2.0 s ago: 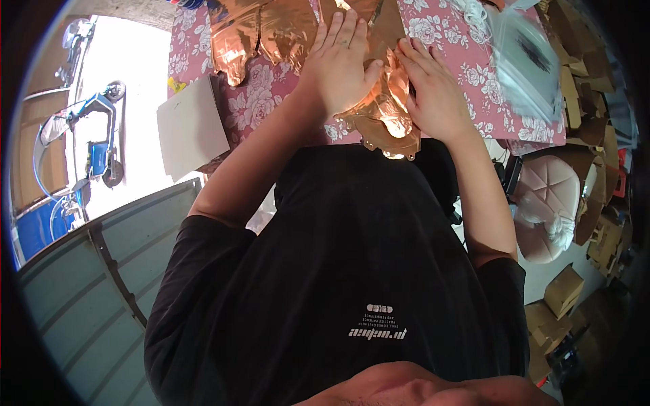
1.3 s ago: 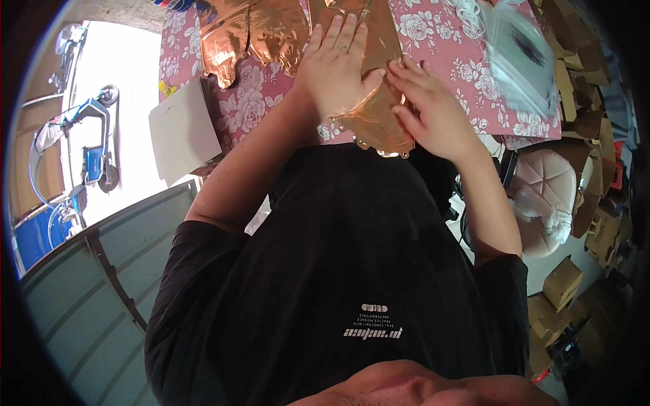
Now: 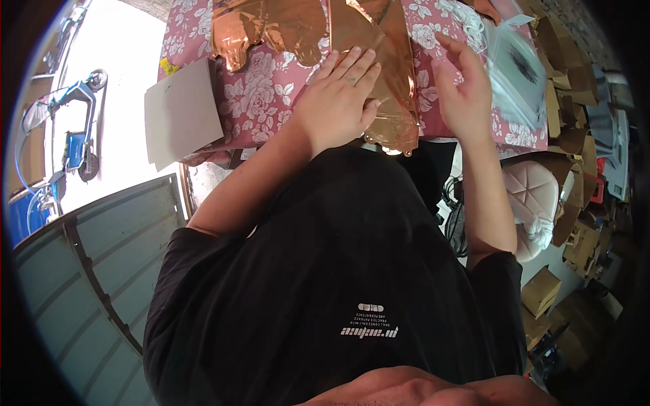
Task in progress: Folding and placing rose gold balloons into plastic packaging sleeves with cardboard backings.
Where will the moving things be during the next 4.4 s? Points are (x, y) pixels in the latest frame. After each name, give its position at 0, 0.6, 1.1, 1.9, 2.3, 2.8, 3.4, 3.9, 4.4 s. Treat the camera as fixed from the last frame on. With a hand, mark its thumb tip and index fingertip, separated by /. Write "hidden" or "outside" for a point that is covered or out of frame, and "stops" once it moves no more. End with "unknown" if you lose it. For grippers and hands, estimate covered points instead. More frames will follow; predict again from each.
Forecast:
rose gold foil balloon: (384, 63) (373, 19) (375, 27) (394, 100) (378, 102) (378, 102) (370, 97) (374, 78) (371, 32)
cardboard backing card printed FALL: (182, 112) (182, 112) (184, 119) (365, 31) (364, 33) (376, 36) (383, 35) (383, 35) (321, 50)
left hand: (375, 101)/(375, 67) (385, 101)/(382, 62) (384, 107)/(383, 67) (378, 104)/(375, 69) (320, 51)/(317, 21) (369, 44)/(381, 28) (366, 39)/(375, 23) (364, 38)/(375, 24) (356, 24)/(359, 18)
right hand: (436, 63)/(438, 41) (225, 149)/(207, 125) (217, 141)/(220, 140) (413, 65)/(398, 52) (410, 64)/(397, 52) (416, 67)/(399, 52) (396, 152)/(389, 92) (432, 110)/(409, 92) (398, 1)/(393, 1)

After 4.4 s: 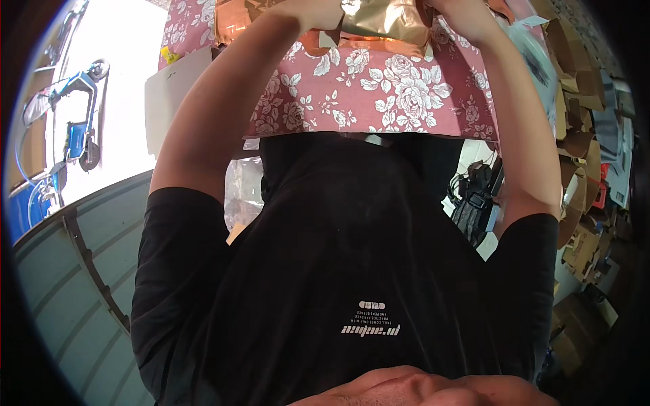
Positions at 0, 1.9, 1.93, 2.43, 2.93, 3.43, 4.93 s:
rose gold foil balloon: (382, 22) (388, 16) (390, 14) (393, 17) (393, 12) (379, 3) outside
cardboard backing card printed FALL: (329, 39) (340, 1) (340, 1) (341, 2) outside hidden (391, 26)
left hand: (367, 14)/(370, 7) (382, 73)/(382, 28) (384, 74)/(384, 30) (392, 79)/(387, 34) (392, 80)/(387, 34) (394, 81)/(387, 35) (392, 43)/(400, 11)
right hand: outside (390, 85)/(396, 39) (391, 85)/(396, 39) (433, 4)/outside outside outside (416, 63)/(409, 42)

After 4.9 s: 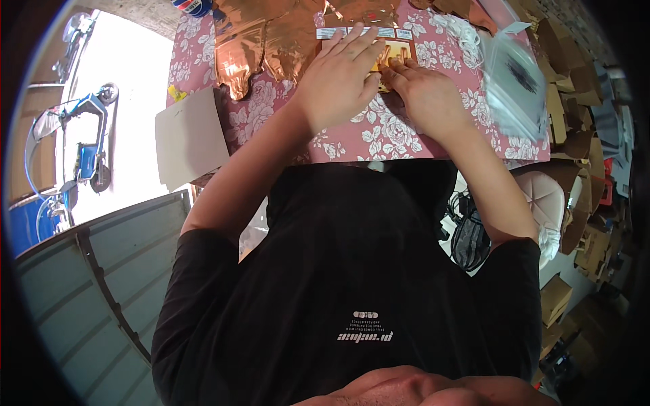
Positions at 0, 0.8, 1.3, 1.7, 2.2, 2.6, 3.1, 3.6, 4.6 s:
rose gold foil balloon: (361, 14) (353, 12) (363, 13) (354, 13) (357, 39) (372, 39) (379, 53) (379, 52) (358, 63)
cardboard backing card printed FALL: (374, 57) (375, 60) (380, 61) (378, 61) (390, 78) (377, 78) (378, 83) (407, 89) (430, 97)
left hand: (373, 75)/(378, 42) (381, 79)/(381, 46) (385, 79)/(386, 47) (382, 79)/(383, 46) (377, 84)/(373, 73) (380, 48)/(377, 18) (373, 90)/(376, 28) (370, 60)/(379, 30) (361, 75)/(370, 53)
right hand: (399, 91)/(392, 70) (385, 8)/outside (373, 7)/(386, 4) (373, 10)/(369, 6) (393, 47)/(375, 32) (390, 53)/(379, 39) (402, 80)/(396, 47) (437, 128)/(442, 91) (375, 68)/(378, 59)

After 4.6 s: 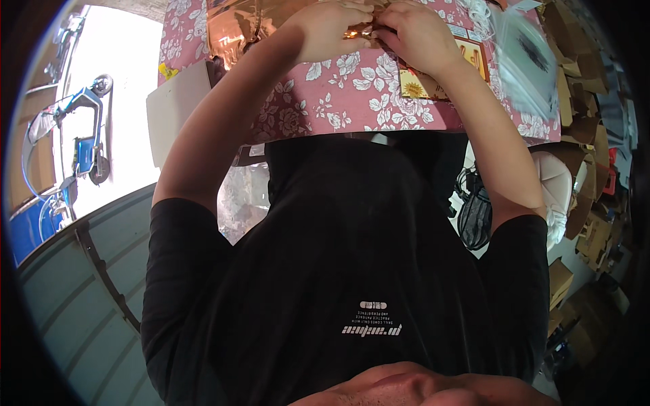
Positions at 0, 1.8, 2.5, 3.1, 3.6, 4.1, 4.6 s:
rose gold foil balloon: (364, 28) (371, 26) (372, 17) (357, 13) (370, 16) (371, 19) hidden
cardboard backing card printed FALL: (445, 67) (445, 67) (445, 67) (445, 67) (441, 73) outside (360, 18)
small white ribbon bundle: hidden hidden hidden outside (376, 21) (376, 21) hidden
left hand: (366, 42)/(376, 20) (369, 43)/(364, 30) (365, 54)/(373, 36) (365, 54)/(372, 35) (366, 53)/(366, 39) (362, 52)/(363, 43) (347, 87)/(356, 67)
right hand: (381, 35)/(384, 26) (383, 42)/(386, 33) outside outside (446, 136)/(456, 75) (480, 25)/outside (384, 51)/(368, 29)

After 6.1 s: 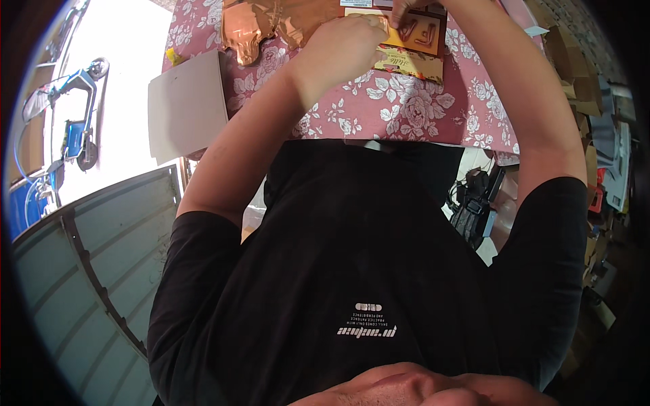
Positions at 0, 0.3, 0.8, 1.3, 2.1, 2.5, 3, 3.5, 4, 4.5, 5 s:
rose gold foil balloon: hidden hidden (418, 38) (418, 96) (429, 110) (444, 128) (453, 141) (490, 165) (497, 193) (501, 197) (495, 183)
cardboard backing card printed FALL: (398, 39) (402, 38) (445, 62) (422, 97) (435, 104) (452, 124) (463, 137) (495, 162) (502, 191) (505, 196) (497, 182)
clear plastic packaging sleeve: hidden hidden hidden hidden hidden hidden hidden (546, 106) (532, 111) (551, 116) (477, 38)
left hand: (379, 54)/(382, 35) (380, 52)/(384, 36) (291, 39)/(347, 62) (393, 103)/(397, 90) (410, 99)/(413, 95) (429, 113)/(432, 113) (442, 126)/(446, 122) (507, 86)/(503, 67) (520, 103)/(525, 97) (555, 96)/(559, 84) outside
right hand: (399, 29)/(396, 13) (400, 28)/(389, 12) (484, 53)/(479, 41) (464, 126)/(461, 124) (447, 124)/(445, 110) (467, 132)/(463, 118) (474, 152)/(470, 136) (505, 180)/(505, 169) (509, 209)/(510, 198) (513, 212)/(514, 203) (511, 197)/(510, 191)

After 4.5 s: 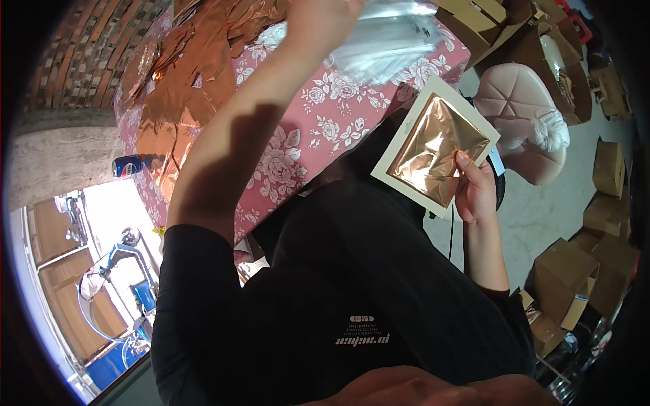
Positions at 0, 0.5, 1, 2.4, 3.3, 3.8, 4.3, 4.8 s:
rose gold foil balloon: (437, 149) (417, 144) (394, 153) (355, 183) (354, 184) (351, 185) (350, 175) (348, 172)
cardboard backing card printed FALL: (435, 147) (414, 142) (391, 152) (354, 183) (353, 184) (349, 185) (348, 175) (347, 172)
clear plastic packaging sleeve: (378, 32) (203, 132) (237, 146) (274, 156) (274, 158) (276, 158) (275, 156) (274, 162)
left hand: (364, 9)/outside (158, 103)/(141, 92) (231, 152)/(227, 140) (288, 166)/(282, 153) (286, 169)/(283, 155) (285, 165)/(282, 161) (282, 169)/(282, 162) (287, 173)/(286, 160)
right hand: (462, 152)/(460, 140) (444, 141)/(440, 136) (421, 152)/(417, 144) (375, 174)/(371, 164) (373, 172)/(370, 160) (370, 174)/(367, 162) (369, 165)/(364, 153) (366, 157)/(363, 151)

